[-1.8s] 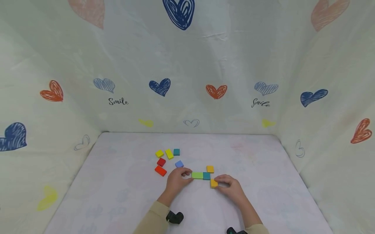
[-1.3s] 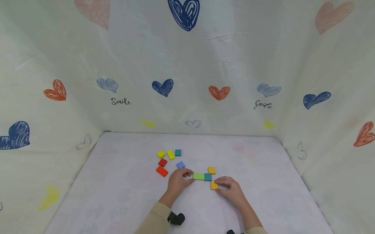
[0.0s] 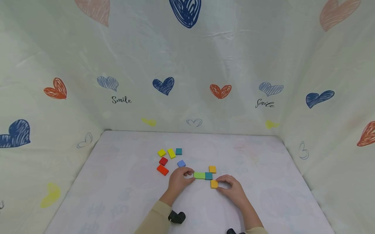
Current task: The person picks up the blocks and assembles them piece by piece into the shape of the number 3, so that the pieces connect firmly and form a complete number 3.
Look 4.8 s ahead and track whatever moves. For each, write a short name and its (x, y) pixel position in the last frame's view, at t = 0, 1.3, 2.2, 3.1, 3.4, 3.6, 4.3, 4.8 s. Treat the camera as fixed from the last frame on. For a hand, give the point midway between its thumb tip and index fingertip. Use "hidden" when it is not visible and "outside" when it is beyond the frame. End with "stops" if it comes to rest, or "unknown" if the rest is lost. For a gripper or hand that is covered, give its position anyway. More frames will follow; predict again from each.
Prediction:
left hand: (193, 177) (193, 178) (185, 172) (159, 169) (156, 170) (156, 171) (157, 172) (165, 171)
right hand: (215, 186) (216, 185) (213, 175) (186, 163) (180, 164) (178, 165) (179, 166) (184, 166)

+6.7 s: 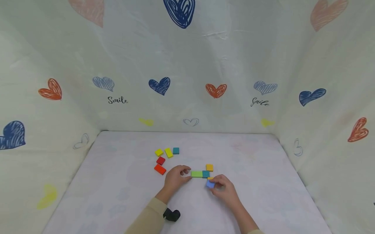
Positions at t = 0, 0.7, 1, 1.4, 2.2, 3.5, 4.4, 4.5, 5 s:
light blue square block: (210, 185) (210, 191) stops

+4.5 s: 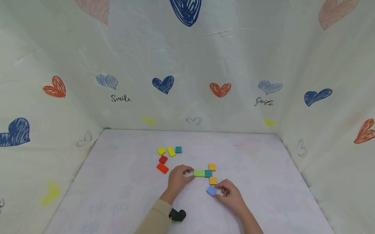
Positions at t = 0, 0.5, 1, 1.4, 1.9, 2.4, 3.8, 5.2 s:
yellow rectangular block: (171, 151) (171, 151) (171, 151) (171, 151) (171, 151) (171, 151) (171, 153) (179, 159)
left hand: (192, 175) (192, 175) (192, 175) (192, 175) (192, 175) (183, 165) (170, 156) (175, 162)
right hand: (214, 193) (212, 194) (211, 194) (211, 193) (211, 192) (208, 179) (187, 171) (192, 172)

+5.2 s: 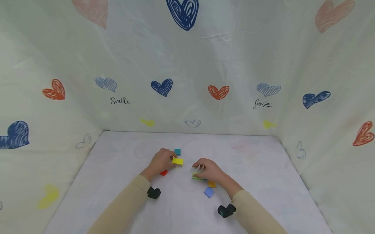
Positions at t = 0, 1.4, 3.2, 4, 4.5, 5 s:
yellow rectangular block: (178, 161) (195, 188) (196, 192) (197, 193) stops
left hand: (174, 164) (191, 191) (190, 195) stops
right hand: (191, 174) (211, 190) stops

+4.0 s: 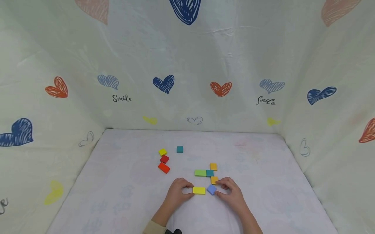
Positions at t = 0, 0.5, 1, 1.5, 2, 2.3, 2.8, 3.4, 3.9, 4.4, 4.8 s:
left hand: (192, 193) (194, 194) (194, 194) (194, 195) (194, 195) (194, 195) (194, 195) (181, 183) (166, 167) (163, 161) (163, 161)
right hand: (213, 190) (213, 190) (213, 190) (213, 190) (213, 190) (213, 190) (213, 190) (212, 182) (198, 176) (187, 177) (183, 179)

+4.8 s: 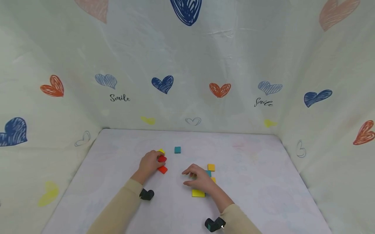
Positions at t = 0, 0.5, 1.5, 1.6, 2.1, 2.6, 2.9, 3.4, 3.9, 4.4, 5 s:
dark red square block: (162, 159) (163, 159) (173, 163) (175, 165) (181, 173) (184, 185) (184, 189) (185, 193) stops
left hand: (161, 162) (162, 162) (173, 166) (174, 168) (181, 176) (184, 188) (185, 193) (186, 197) (182, 197) stops
right hand: (181, 180) (180, 181) (189, 179) (191, 179) (199, 184) (205, 190) (204, 194) (201, 196) stops

